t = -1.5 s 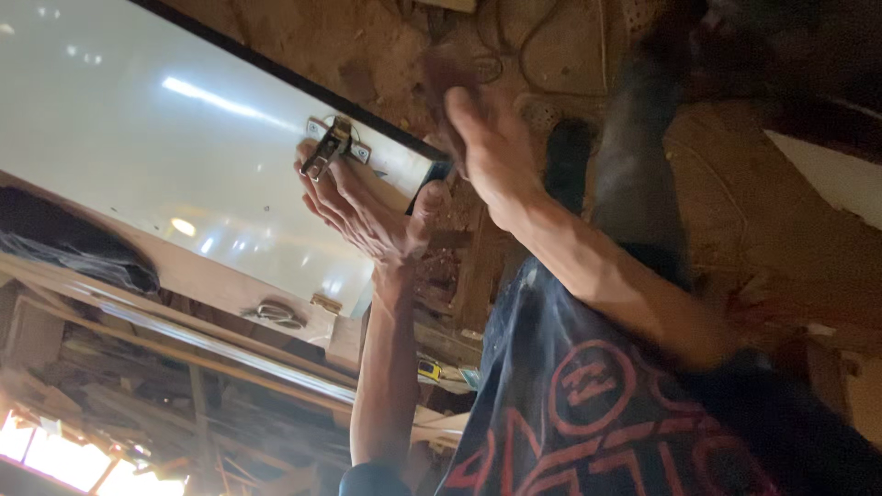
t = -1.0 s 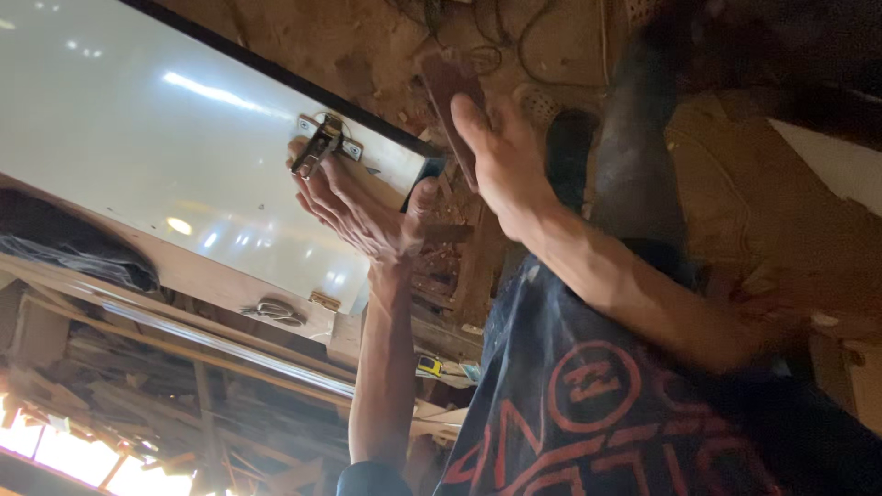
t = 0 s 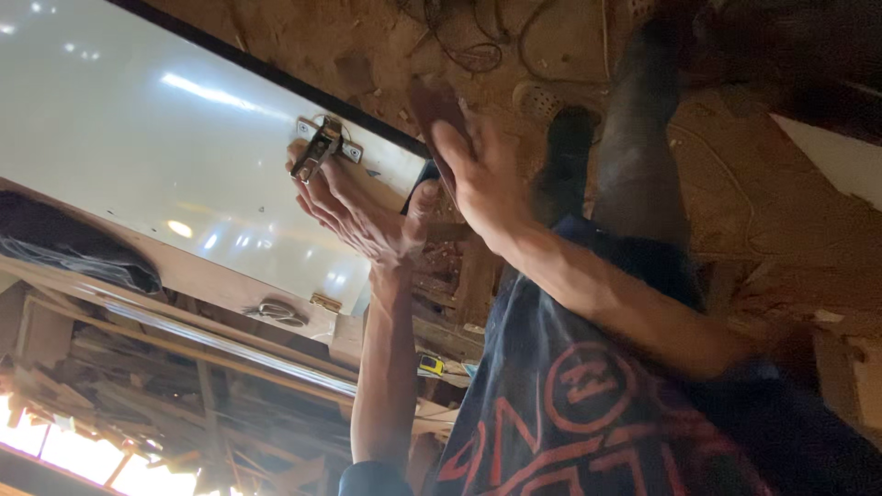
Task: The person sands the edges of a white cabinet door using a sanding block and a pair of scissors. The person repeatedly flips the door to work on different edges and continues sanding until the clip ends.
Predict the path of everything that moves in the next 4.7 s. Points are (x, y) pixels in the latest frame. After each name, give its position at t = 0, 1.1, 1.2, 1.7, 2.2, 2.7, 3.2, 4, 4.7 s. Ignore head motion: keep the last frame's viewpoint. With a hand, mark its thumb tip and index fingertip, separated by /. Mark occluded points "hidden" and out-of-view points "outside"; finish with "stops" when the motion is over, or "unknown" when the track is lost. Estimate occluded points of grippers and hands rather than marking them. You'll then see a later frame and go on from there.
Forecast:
white cabinet door: (193, 149) (177, 173) (178, 183) (189, 209) (216, 237) (317, 230) (304, 232) (268, 207) (239, 204)
maroon sanding block: (441, 124) (438, 139) (435, 140) (443, 120) (453, 95) (504, 80) (384, 215) (281, 299) (281, 299)
left hand: (425, 192)/(322, 153) (391, 198)/(307, 169) (398, 197)/(309, 164) (398, 187)/(313, 160) (398, 186)/(302, 167) (421, 172)/(329, 158) (383, 280)/(347, 304) (393, 272)/(407, 260) (380, 262)/(393, 268)
right hand: (437, 125)/(439, 124) (433, 152)/(425, 154) (420, 155)/(419, 155) (412, 130)/(421, 133) (431, 117)/(428, 128) (495, 93)/(506, 117) (366, 237)/(384, 239) (367, 219)/(373, 194) (375, 212)/(373, 191)

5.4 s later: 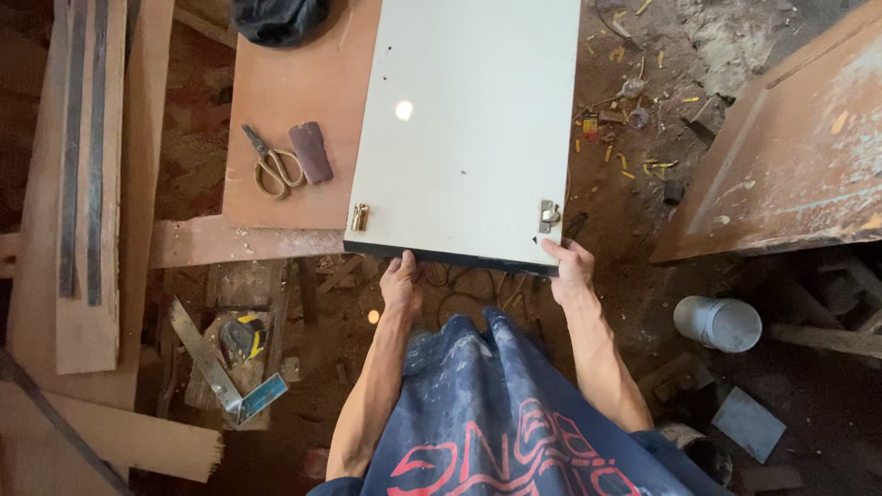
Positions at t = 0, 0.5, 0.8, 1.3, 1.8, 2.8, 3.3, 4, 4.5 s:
white cabinet door: (469, 127) (468, 153) (439, 160) (439, 137) (432, 113) (454, 86) (460, 103) (465, 173) (379, 159)
left hand: (407, 253)/(410, 254) (390, 243)/(399, 249) (347, 225)/(357, 239) (346, 189)/(343, 183) (388, 206)/(341, 193) (415, 178)/(413, 162) (432, 230)/(441, 218) (404, 272)/(378, 258) (358, 246)/(359, 241)
right hand: (546, 244)/(547, 236) (558, 245)/(560, 223) (540, 240)/(543, 186) (531, 223)/(537, 184) (519, 199)/(532, 162) (485, 175)/(515, 117) (532, 219)/(529, 199) (510, 267)/(513, 256) (487, 267)/(496, 254)

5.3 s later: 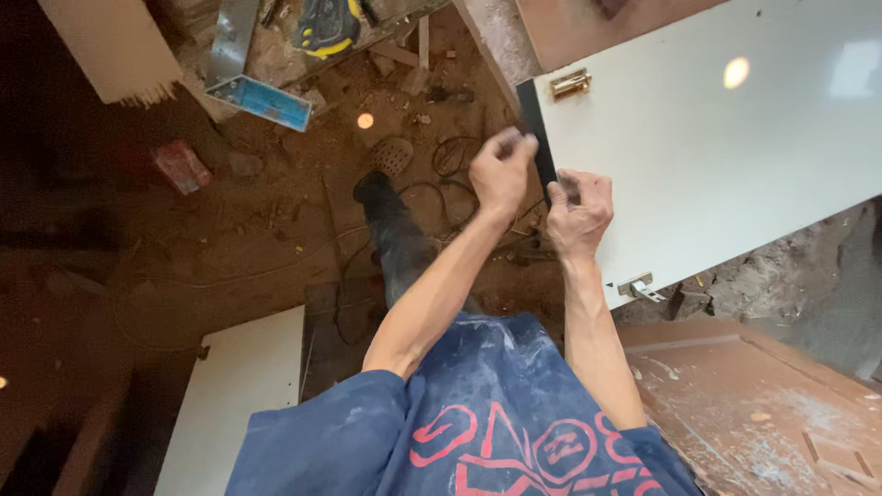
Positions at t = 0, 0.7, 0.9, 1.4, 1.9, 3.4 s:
left hand: (530, 139)/(515, 132) (534, 95)/(530, 93) (529, 77)/(529, 73) (520, 75)/(516, 65) (495, 102)/(486, 93) (678, 292)/(692, 268)
right hand: (551, 184)/(562, 172) (543, 123)/(560, 128) (532, 104)/(556, 106) (521, 97)/(546, 90) (515, 115)/(523, 119) (639, 343)/(633, 337)

